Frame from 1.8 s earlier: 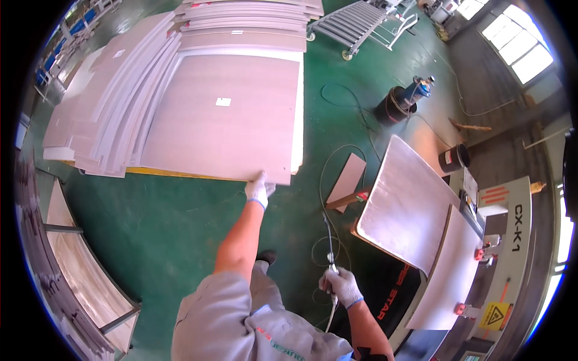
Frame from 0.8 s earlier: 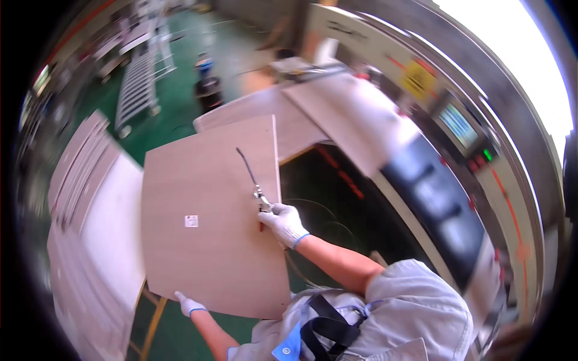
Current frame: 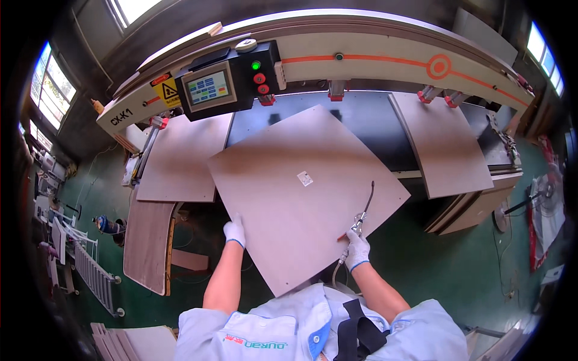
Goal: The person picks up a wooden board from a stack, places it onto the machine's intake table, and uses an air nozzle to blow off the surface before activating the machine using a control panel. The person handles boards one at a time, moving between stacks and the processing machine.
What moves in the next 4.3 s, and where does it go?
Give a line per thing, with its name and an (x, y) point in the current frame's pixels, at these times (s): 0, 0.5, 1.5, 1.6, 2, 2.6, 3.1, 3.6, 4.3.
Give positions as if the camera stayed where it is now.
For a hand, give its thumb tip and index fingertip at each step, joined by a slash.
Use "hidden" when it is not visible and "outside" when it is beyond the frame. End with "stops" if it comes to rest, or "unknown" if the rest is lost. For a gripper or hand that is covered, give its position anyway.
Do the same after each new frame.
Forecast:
wooden board with white label: (303, 194) (309, 153) (305, 147) stops
plain wooden board: (183, 158) (183, 158) (183, 158) (183, 158) (183, 158) (183, 158) (183, 158) (183, 158) (181, 191)
air blow gun with hose: (359, 224) (313, 190) (353, 103) (355, 107) (383, 195) (358, 211) (265, 232) (217, 200) (174, 247)
left hand: (238, 214)/(241, 224) (248, 195)/(246, 202) (305, 196)/(309, 187) (304, 197)/(308, 187) (304, 198)/(308, 185) (286, 211)/(283, 208) (271, 351)/(272, 353) (288, 345)/(292, 347) (183, 244)/(192, 244)
right hand: (349, 229)/(350, 232) (311, 197)/(309, 200) (347, 108)/(348, 118) (350, 112)/(349, 122) (385, 200)/(387, 209) (360, 222)/(372, 221) (268, 240)/(279, 243) (212, 198)/(219, 208) (177, 252)/(184, 257)

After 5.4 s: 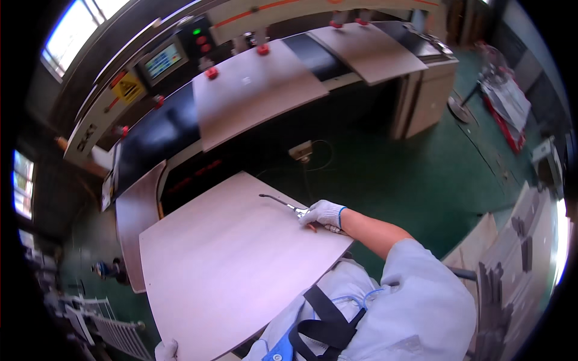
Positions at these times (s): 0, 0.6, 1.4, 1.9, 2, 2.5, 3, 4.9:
plain wooden board: (233, 264) (388, 195) (463, 150) (465, 137) (463, 134) (462, 111) (458, 109) hidden
air blow gun with hose: (301, 212) (449, 201) (494, 172) (494, 160) (493, 153) (481, 123) (474, 108) (401, 73)
left hand: (174, 340)/(178, 338) (331, 184)/(328, 190) (433, 122)/(430, 124) (429, 119)/(428, 121) (425, 118)/(424, 120) (454, 119)/(452, 122) (442, 116)/(441, 120) (382, 200)/(385, 198)
right hand: (300, 222)/(306, 225) (446, 203)/(448, 209) (492, 173)/(493, 175) (492, 160)/(492, 161) (491, 154)/(491, 155) (480, 125)/(480, 127) (474, 113)/(474, 113) (402, 78)/(407, 84)

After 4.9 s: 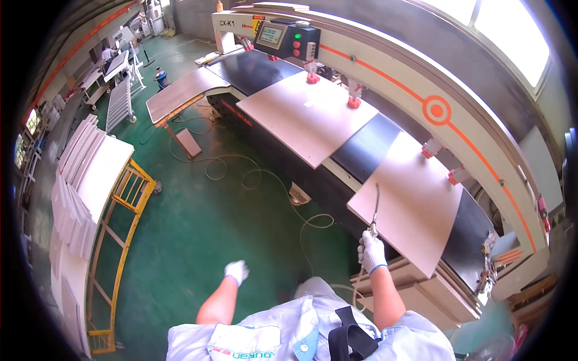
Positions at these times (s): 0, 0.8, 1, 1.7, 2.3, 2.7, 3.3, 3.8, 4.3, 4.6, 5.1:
wooden board with white label: (305, 116) (307, 119) (305, 120) (276, 124) (286, 128) (293, 121) (307, 115) stops
air blow gun with hose: (373, 227) (352, 178) (326, 169) (333, 146) (247, 160) (316, 182) (323, 164) (332, 94) (325, 118) (347, 201) (409, 236)
left hand: (242, 260)/(242, 262) (314, 169)/(316, 171) (313, 169)/(316, 171) (215, 153)/(220, 154) (234, 152)/(236, 154) (243, 134)/(246, 123) (266, 128)/(278, 122) (282, 134)/(288, 129) (281, 136)/(288, 131) (280, 136)/(288, 130) (275, 139)/(284, 128)
right hand: (365, 232)/(362, 242) (344, 184)/(342, 192) (317, 176)/(313, 182) (324, 148)/(325, 158) (244, 165)/(243, 173) (311, 180)/(304, 182) (319, 163)/(313, 164) (325, 95)/(321, 103) (316, 120)/(313, 128) (340, 193)/(331, 198) (405, 228)/(396, 228)

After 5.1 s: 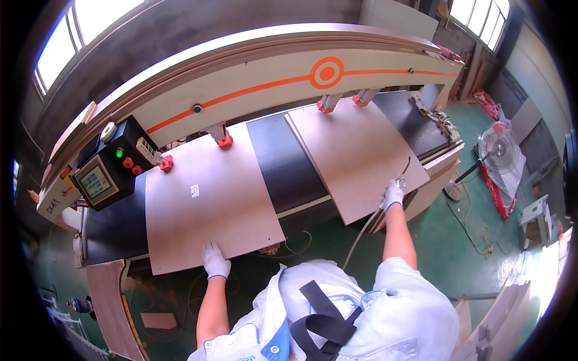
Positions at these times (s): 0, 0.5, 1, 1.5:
air blow gun with hose: (399, 181) (311, 193) (271, 220) (247, 224)
left hand: (223, 259)/(214, 242) (243, 263)/(223, 252) (311, 337)/(312, 339) (318, 328)/(316, 328)
right hand: (390, 180)/(385, 188) (313, 202)/(320, 206) (269, 221)/(280, 226) (245, 225)/(252, 232)

